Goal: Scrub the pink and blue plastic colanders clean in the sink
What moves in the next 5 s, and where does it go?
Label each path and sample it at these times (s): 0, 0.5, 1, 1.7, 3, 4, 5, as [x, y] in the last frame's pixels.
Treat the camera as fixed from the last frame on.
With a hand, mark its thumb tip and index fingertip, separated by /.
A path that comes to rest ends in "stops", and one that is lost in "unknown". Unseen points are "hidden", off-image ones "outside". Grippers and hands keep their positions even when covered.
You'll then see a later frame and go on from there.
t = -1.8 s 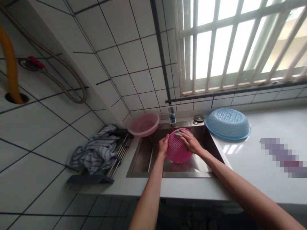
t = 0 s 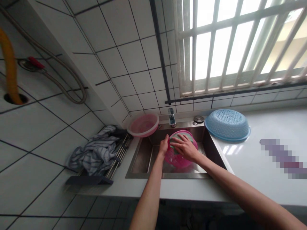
right hand: [176, 147]/[171, 144] [184, 137]/[180, 133] [174, 151]/[168, 147] [175, 150]/[169, 144] [183, 139]/[179, 133] [177, 145]/[172, 141] [185, 136]/[181, 132]

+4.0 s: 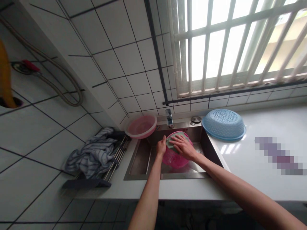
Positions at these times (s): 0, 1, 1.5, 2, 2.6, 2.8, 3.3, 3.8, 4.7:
green scouring pad: [175, 141] [181, 141] [172, 144] [181, 142] [185, 143] [179, 140] [172, 145] [179, 145] [179, 143]
left hand: [165, 136]/[167, 145] [166, 136]/[166, 146] [164, 139]/[165, 137] [165, 136]/[166, 146] [167, 136]/[167, 146] [167, 136]/[167, 145] [164, 137]/[164, 136] [166, 135]/[168, 145] [167, 137]/[170, 139]
right hand: [175, 146]/[170, 141] [183, 136]/[179, 133] [174, 147]/[169, 140] [181, 138]/[177, 134] [184, 137]/[179, 133] [180, 141]/[175, 137] [171, 153]/[165, 145] [179, 141]/[176, 135] [179, 141]/[176, 135]

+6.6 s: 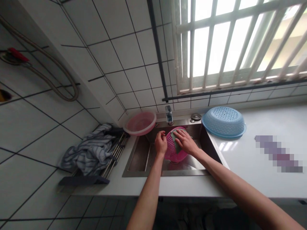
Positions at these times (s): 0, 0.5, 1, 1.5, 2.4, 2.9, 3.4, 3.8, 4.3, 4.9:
pink plastic colander: [176, 144] [176, 146] [177, 145] [174, 144] [170, 142] [169, 142] [172, 144] stops
green scouring pad: [177, 140] [182, 139] [176, 136] [173, 133] [174, 131] [185, 142] [176, 151] [182, 142] [176, 155] [181, 142]
left hand: [164, 135]/[166, 133] [165, 133]/[166, 143] [161, 133]/[165, 141] [156, 134]/[161, 139] [153, 134]/[158, 139] [152, 134]/[157, 138] [156, 133]/[160, 140] stops
right hand: [176, 140]/[173, 133] [182, 135]/[178, 130] [171, 146]/[164, 140] [174, 144]/[169, 135] [178, 140]/[171, 133] [181, 139]/[179, 138] [174, 147]/[169, 145] [186, 138]/[184, 136] [176, 150]/[172, 149] [183, 137]/[178, 137]

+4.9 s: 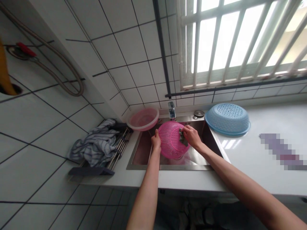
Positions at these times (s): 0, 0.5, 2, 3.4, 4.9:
pink plastic colander: [173, 140] [172, 139] [181, 141] [142, 114] [140, 115]
green scouring pad: [183, 137] [182, 147] [201, 130] hidden [216, 130]
left hand: [157, 129]/[162, 136] [157, 128]/[161, 136] [172, 132]/[168, 141] [153, 119]/[150, 118] [167, 132]/[169, 134]
right hand: [185, 133]/[180, 133] [182, 141]/[178, 142] [196, 127]/[195, 128] [187, 125]/[189, 133] [215, 129]/[215, 128]

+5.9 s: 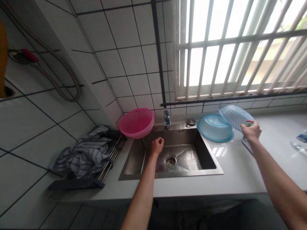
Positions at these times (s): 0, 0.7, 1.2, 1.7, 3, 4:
green scouring pad: [248, 125] [239, 126] [268, 118] [196, 136] [185, 139] [187, 137]
blue plastic colander: [236, 118] [240, 116] [249, 97] [180, 148] [171, 147] [173, 144]
left hand: [162, 140]/[164, 142] [163, 139]/[164, 142] [162, 139]/[164, 141] [153, 134]/[155, 135] [156, 125]/[152, 119] [163, 134]/[161, 128]
right hand: [242, 125]/[247, 122] [236, 125]/[238, 124] [256, 116]/[261, 114] [192, 137]/[193, 138] [182, 141]/[184, 141] [184, 139]/[186, 140]

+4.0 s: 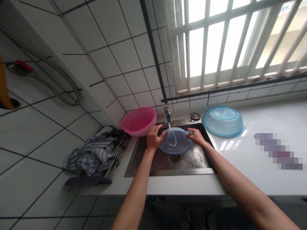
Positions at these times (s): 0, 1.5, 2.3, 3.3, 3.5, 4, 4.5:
green scouring pad: [190, 133] [191, 134] hidden hidden [178, 137] [183, 139] [190, 148]
left hand: [164, 131]/[162, 125] [168, 127]/[165, 118] [168, 138]/[166, 131] [172, 137]/[170, 132] [172, 137]/[170, 132] [171, 137]/[170, 131] [174, 137]/[175, 135]
right hand: [187, 135]/[189, 136] [189, 136]/[188, 133] [186, 128]/[188, 133] [180, 132]/[182, 136] [182, 130]/[178, 132] [181, 136]/[181, 135] [184, 134]/[186, 135]

